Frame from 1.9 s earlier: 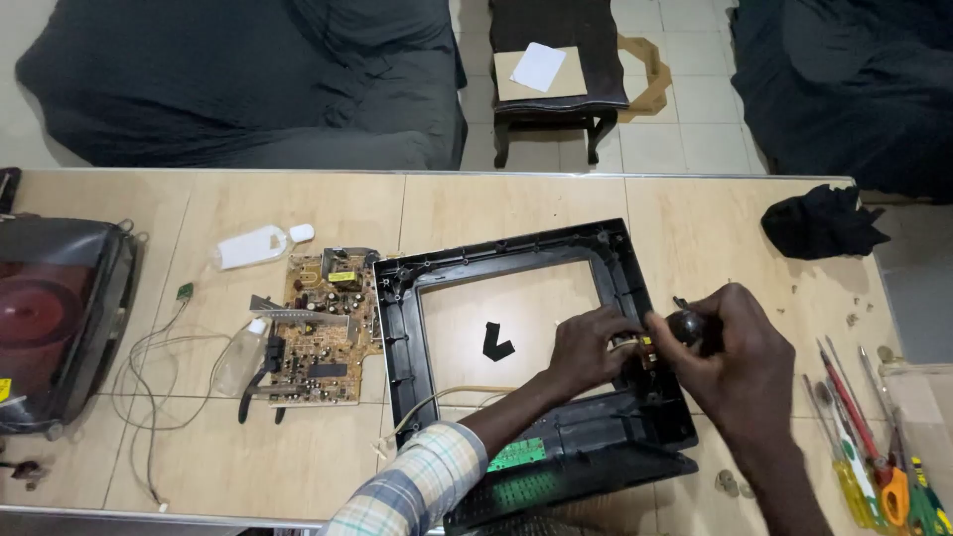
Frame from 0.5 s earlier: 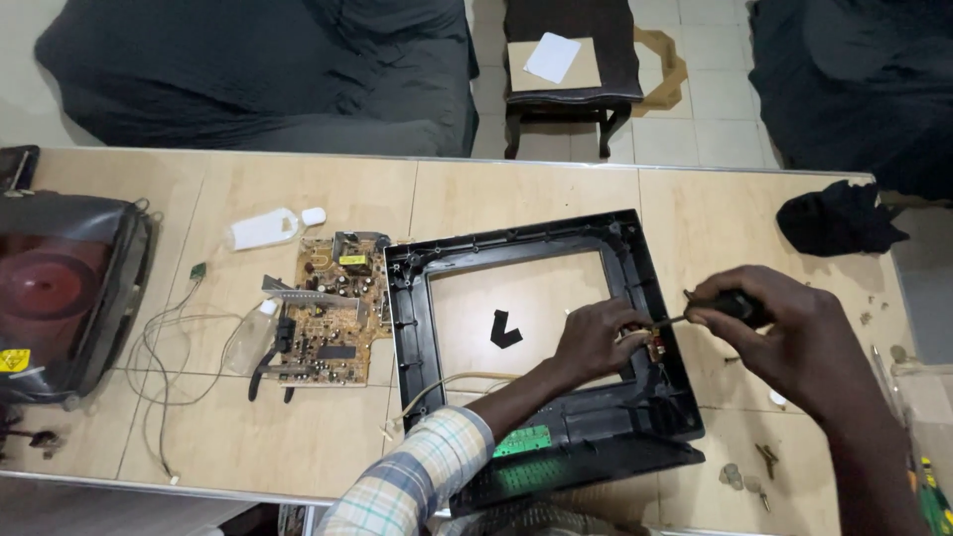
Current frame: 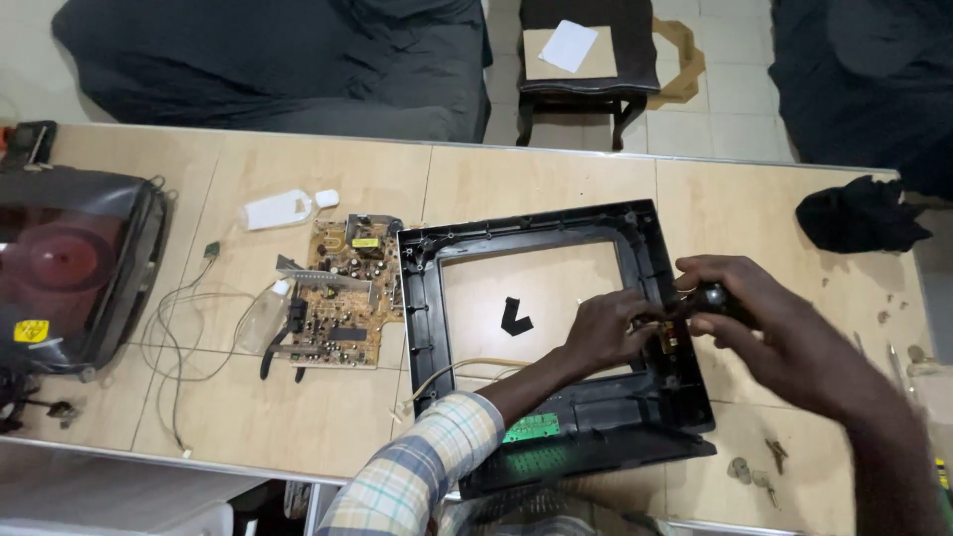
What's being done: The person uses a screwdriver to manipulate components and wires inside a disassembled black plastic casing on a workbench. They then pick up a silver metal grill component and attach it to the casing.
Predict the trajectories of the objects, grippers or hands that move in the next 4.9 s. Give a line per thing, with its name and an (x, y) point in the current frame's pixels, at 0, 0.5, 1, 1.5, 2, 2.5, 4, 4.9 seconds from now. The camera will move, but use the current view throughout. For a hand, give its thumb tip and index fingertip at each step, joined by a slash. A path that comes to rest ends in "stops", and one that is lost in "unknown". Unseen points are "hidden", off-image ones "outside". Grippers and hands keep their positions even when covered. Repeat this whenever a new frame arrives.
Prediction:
black-handled screwdriver: (700, 301) (708, 298) (737, 301) (710, 318) (702, 304) (742, 305) (909, 348) hidden
left hand: (657, 328)/(664, 315) (656, 328)/(663, 315) (666, 330)/(666, 318) (660, 328)/(665, 317) (657, 327)/(663, 314) (659, 327)/(661, 314) (665, 330)/(671, 310) (648, 365)/(672, 324)
right hand: (700, 321)/(681, 277) (677, 299)/(709, 282) (732, 268)/(775, 275) (703, 341)/(727, 301) (676, 325)/(683, 293) (731, 271)/(765, 297) outside (856, 321)/(841, 314)

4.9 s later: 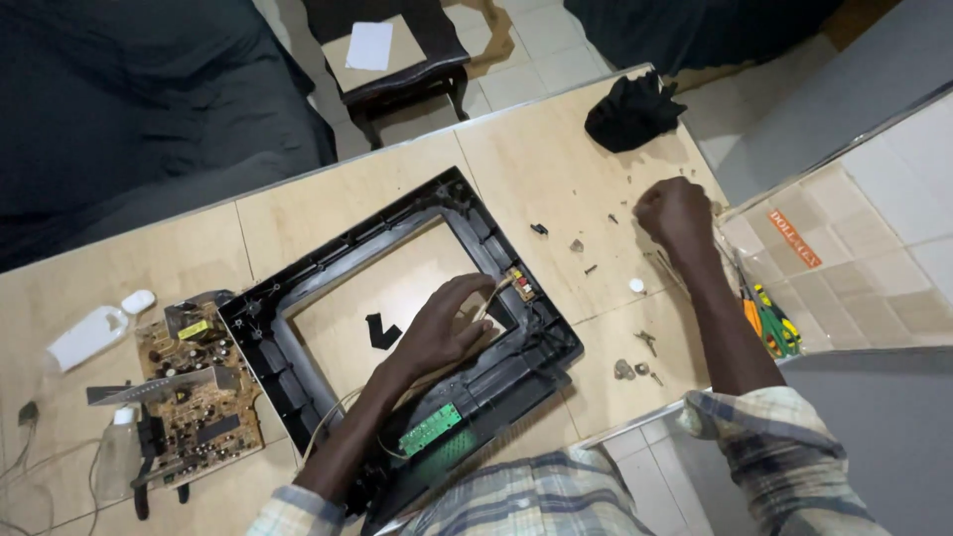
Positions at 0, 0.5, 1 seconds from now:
left hand: (489, 325)/(493, 280) (426, 340)/(419, 301) (451, 320)/(448, 285)
right hand: (650, 207)/(640, 205) (643, 166)/(646, 167) (630, 194)/(633, 184)

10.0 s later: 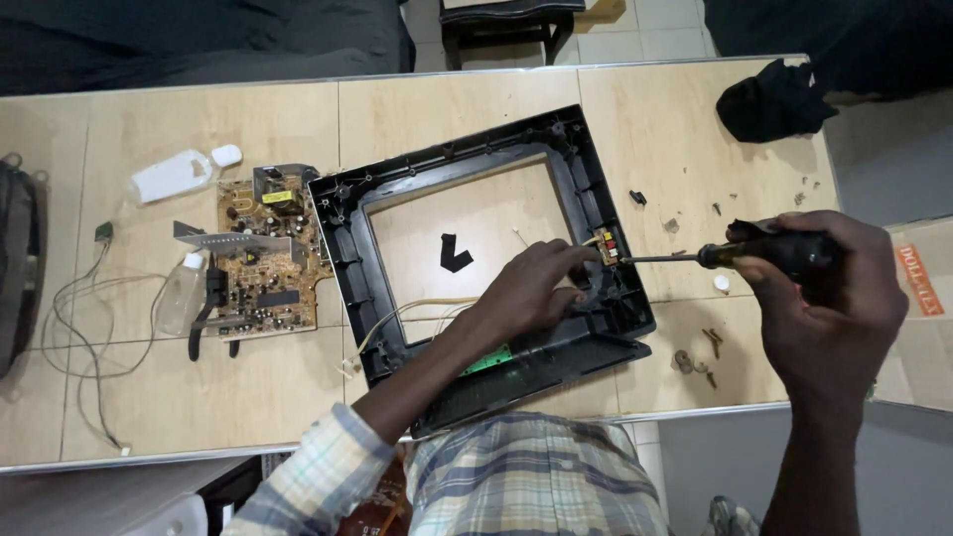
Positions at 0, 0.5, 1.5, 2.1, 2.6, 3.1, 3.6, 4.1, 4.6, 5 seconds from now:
black-handled screwdriver: (722, 255) (712, 250) (689, 249) (688, 210) (706, 207) (703, 213) (675, 209) (691, 208) (676, 228) (670, 221)
left hand: (570, 292)/(599, 261) (583, 295)/(606, 265) (576, 299)/(594, 273) (666, 244)/(672, 233) (685, 266)/(687, 221) (665, 269)/(679, 223) (648, 270)/(664, 244) (625, 243)/(650, 257) (625, 247)/(633, 266) (614, 249)/(629, 267)
right hand: (737, 253)/(792, 222) (721, 248)/(765, 221) (679, 250)/(736, 221) (630, 188)/(708, 229) (647, 199)/(722, 209) (658, 192)/(737, 215) (644, 208)/(699, 211) (665, 189)/(723, 206) (658, 204)/(707, 209) (651, 189)/(740, 217)

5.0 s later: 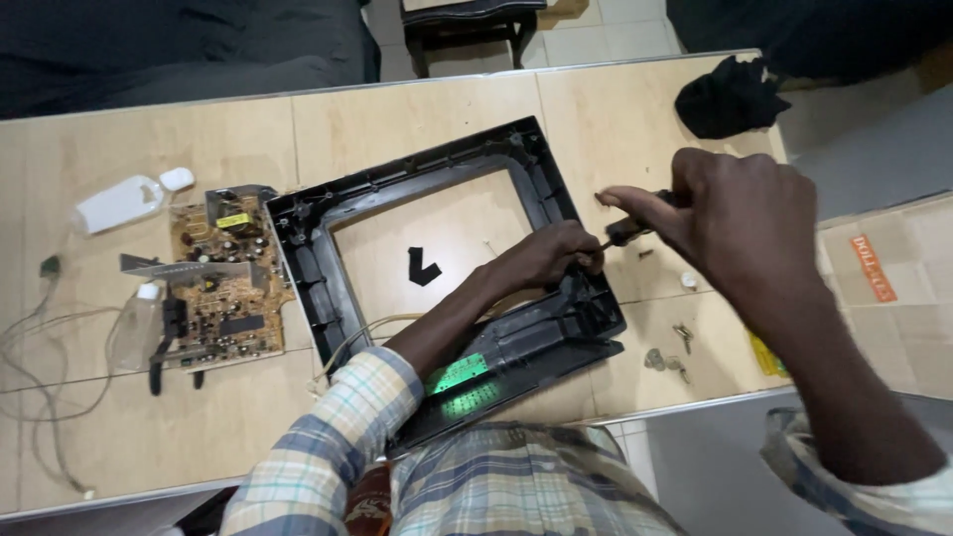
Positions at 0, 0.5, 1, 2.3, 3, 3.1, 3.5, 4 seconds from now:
black-handled screwdriver: (628, 228) (633, 228) (640, 225) (650, 218) (641, 217) (641, 216) (665, 226) (658, 218)
left hand: (580, 253)/(596, 271) (615, 257)/(620, 256) (625, 258)/(630, 248) (618, 246)/(632, 250) (594, 239)/(623, 236) (595, 238)/(620, 240) (611, 241)/(628, 245) (617, 229)/(632, 246)
right hand: (608, 197)/(696, 221) (602, 195)/(700, 228) (616, 203)/(684, 206) (634, 233)/(665, 211) (606, 213)/(648, 208) (606, 211)/(647, 211) (636, 205)/(675, 219) (642, 245)/(656, 204)

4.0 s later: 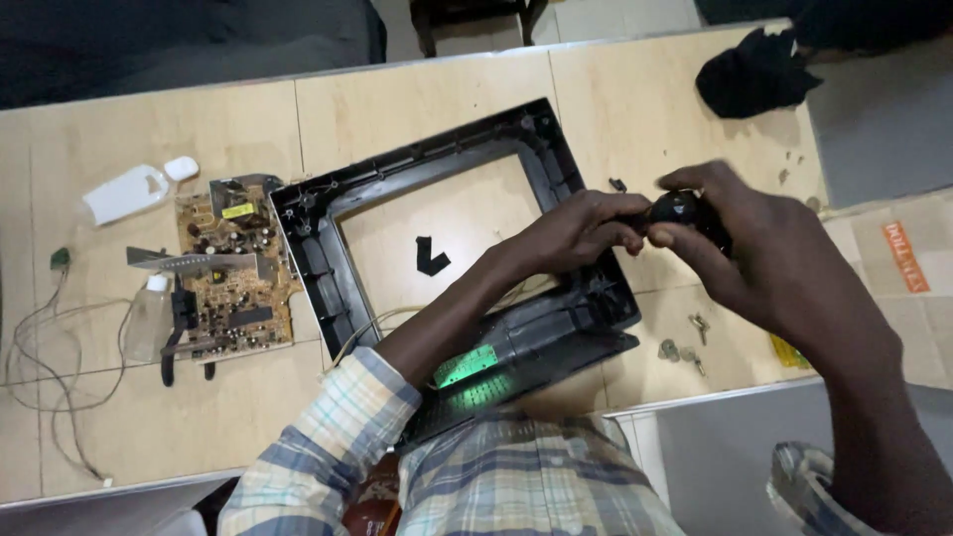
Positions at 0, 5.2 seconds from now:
small green circuit board with wire: (60, 259) (11, 325)
left hand: (633, 222)/(649, 240) (10, 344)/outside

